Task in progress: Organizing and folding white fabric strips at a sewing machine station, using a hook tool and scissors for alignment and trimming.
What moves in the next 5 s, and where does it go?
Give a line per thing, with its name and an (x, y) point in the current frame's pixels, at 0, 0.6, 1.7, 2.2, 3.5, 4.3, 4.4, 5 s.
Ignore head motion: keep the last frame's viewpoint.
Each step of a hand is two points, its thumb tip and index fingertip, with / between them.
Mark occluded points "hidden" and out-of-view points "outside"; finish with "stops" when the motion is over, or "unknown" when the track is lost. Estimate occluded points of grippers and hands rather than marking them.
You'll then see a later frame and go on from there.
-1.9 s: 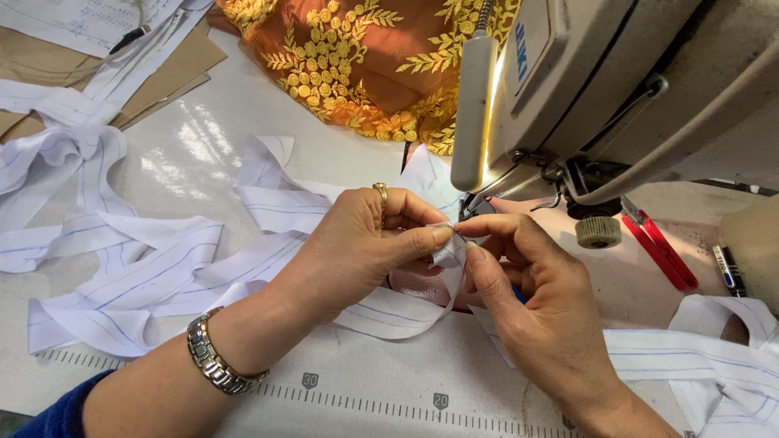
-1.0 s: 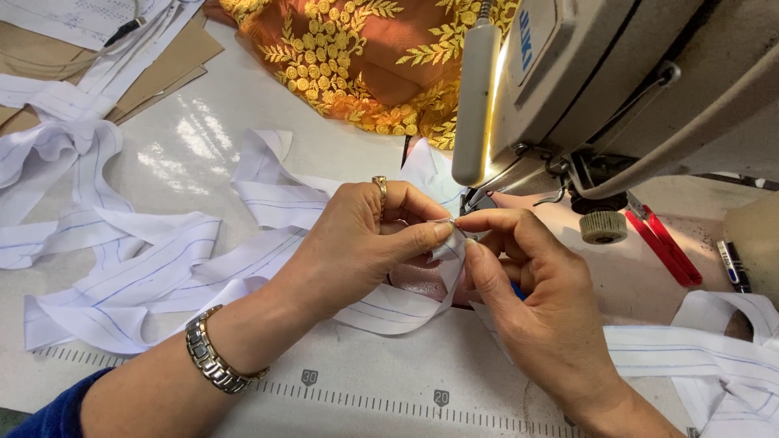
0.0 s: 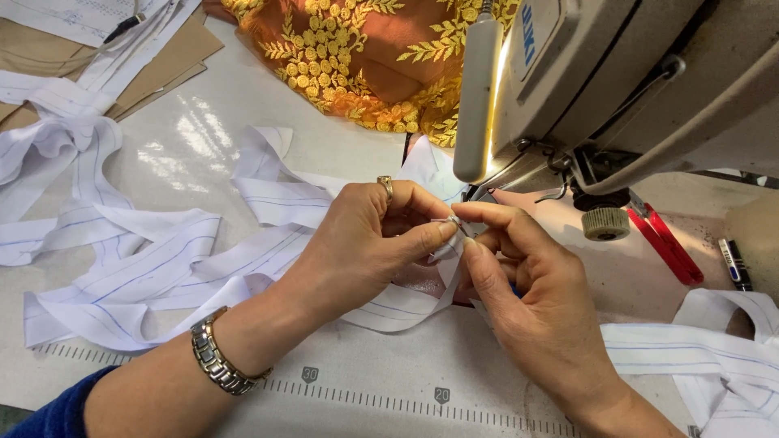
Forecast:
blue-handled seam ripper hook tool: (514, 287) (503, 273) (502, 274) hidden hidden (518, 247) (516, 248) (525, 251)
left hand: (454, 227)/(452, 232) (454, 222)/(454, 235) (463, 228)/(461, 243) (461, 231)/(451, 237) (454, 223)/(454, 231) (456, 241)/(444, 252) (458, 244)/(430, 265) (455, 238)/(428, 265)
right hand: (465, 247)/(449, 213) (470, 245)/(452, 217) (470, 246)/(459, 223) (477, 240)/(457, 222) (489, 227)/(473, 217) (470, 243)/(468, 253) (469, 246)/(466, 254) (477, 245)/(473, 247)

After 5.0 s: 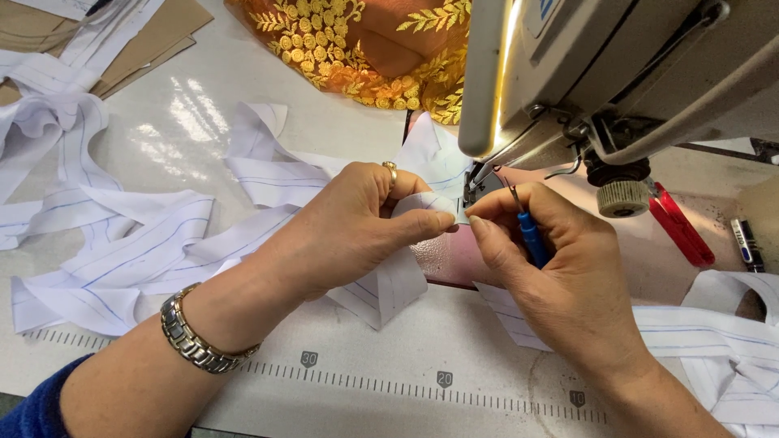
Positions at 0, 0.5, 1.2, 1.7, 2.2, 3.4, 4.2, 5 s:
left hand: (455, 217)/(427, 245) (454, 219)/(432, 244) (455, 216)/(418, 241) (453, 213)/(440, 226) (456, 215)/(440, 229) (457, 215)/(440, 233) (461, 219)/(446, 237) (463, 222)/(449, 237)

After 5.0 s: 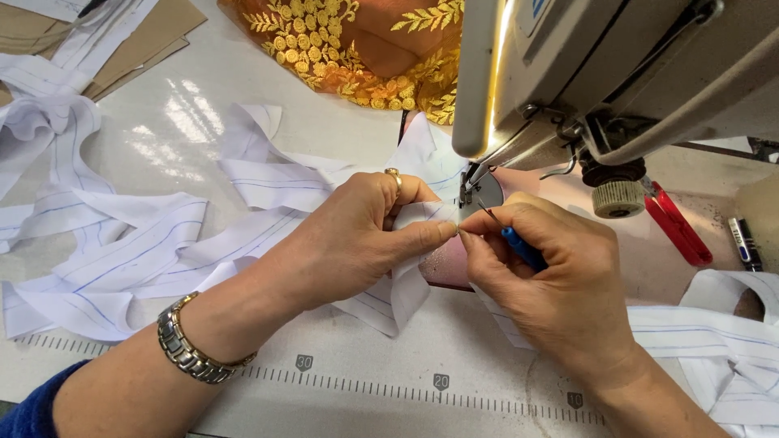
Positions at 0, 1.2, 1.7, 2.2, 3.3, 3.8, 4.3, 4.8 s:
white fabric strip with blue lines: (398, 299) (401, 307) (402, 305) (401, 305) (386, 299) stops
blue-handled seam ripper hook tool: (512, 240) (508, 244) (510, 242) (532, 237) (519, 245) (516, 246) (514, 248) (506, 248)
left hand: (457, 225)/(443, 239) (454, 237)/(431, 259) (449, 237)/(439, 249) (446, 234)/(440, 246) (449, 236)/(438, 252) (448, 240)/(435, 253) (450, 243)/(435, 255) (453, 243)/(438, 260)
right hand: (474, 234)/(467, 239) (477, 240)/(474, 246) (473, 241)/(474, 247) (476, 237)/(483, 248) (470, 239)/(472, 246) (469, 240)/(468, 247) (465, 245)/(465, 249) (472, 240)/(473, 244)

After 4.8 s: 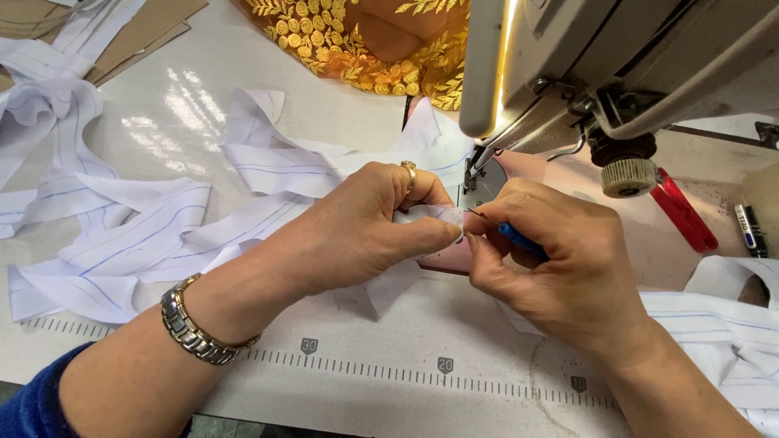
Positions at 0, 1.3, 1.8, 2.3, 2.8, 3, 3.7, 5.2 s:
right hand: (476, 226)/(476, 230) (462, 233)/(476, 232) (465, 239)/(478, 241) (466, 239)/(464, 234) (463, 242)/(463, 238) (465, 240)/(463, 237) (463, 241)/(462, 236) (491, 239)/(478, 239)

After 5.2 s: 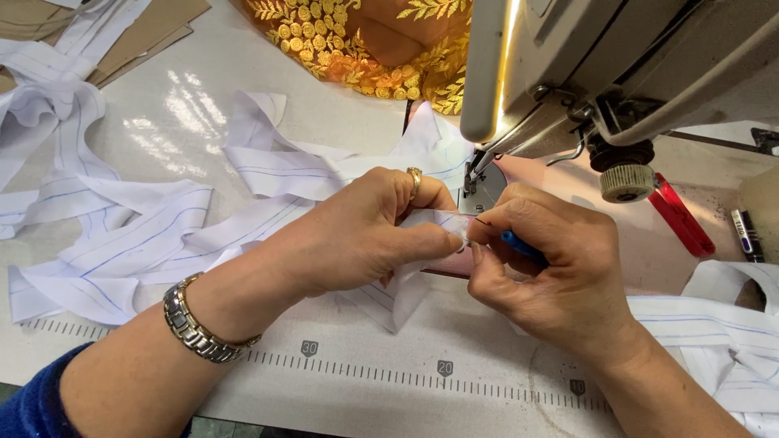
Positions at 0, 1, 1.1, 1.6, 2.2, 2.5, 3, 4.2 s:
blue-handled seam ripper hook tool: (512, 240) (509, 239) (509, 239) (525, 234) (530, 230) (528, 227) (528, 235) (523, 240)
left hand: (461, 239)/(441, 250) (463, 233)/(443, 249) (465, 232)/(443, 247) (454, 230)/(436, 243) (453, 223)/(434, 240) (452, 225)/(435, 242) (455, 229)/(435, 245) (462, 227)/(436, 245)
right hand: (492, 242)/(479, 241) (476, 236)/(476, 238) (474, 237)/(474, 236) (469, 234)/(471, 231) (472, 230)/(472, 231) (473, 229)/(471, 221) (471, 233)/(471, 230) (466, 229)/(468, 229)

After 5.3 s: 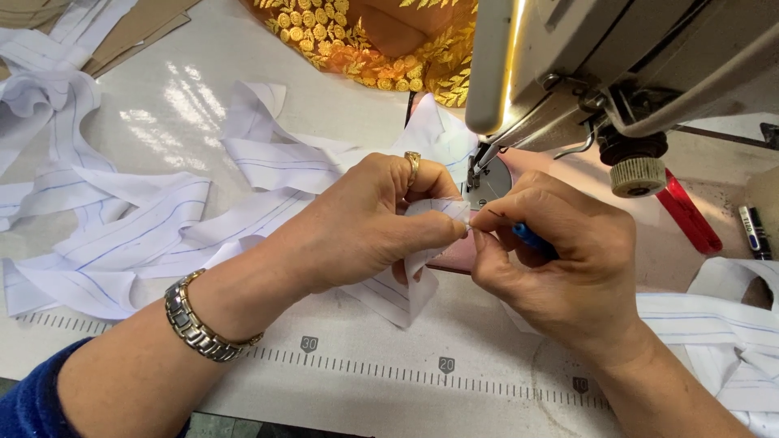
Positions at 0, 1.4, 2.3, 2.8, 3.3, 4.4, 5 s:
white fabric strip with blue lines: (404, 290) (405, 278) (404, 272) (413, 275) stops
blue-handled seam ripper hook tool: (525, 234) (544, 229) (572, 235) (536, 237) (532, 231) (547, 232) (539, 239)
left hand: (456, 230)/(448, 237) (452, 232)/(440, 243) (450, 241)/(435, 248) (461, 239)/(451, 254) (461, 238)/(452, 251) (463, 236)/(452, 250) (468, 240)/(453, 256)
right hand: (482, 228)/(479, 228) (497, 224)/(495, 233) (560, 263)/(561, 256) (489, 238)/(487, 243) (487, 228)/(502, 249) (489, 233)/(498, 246) (481, 245)/(476, 251)

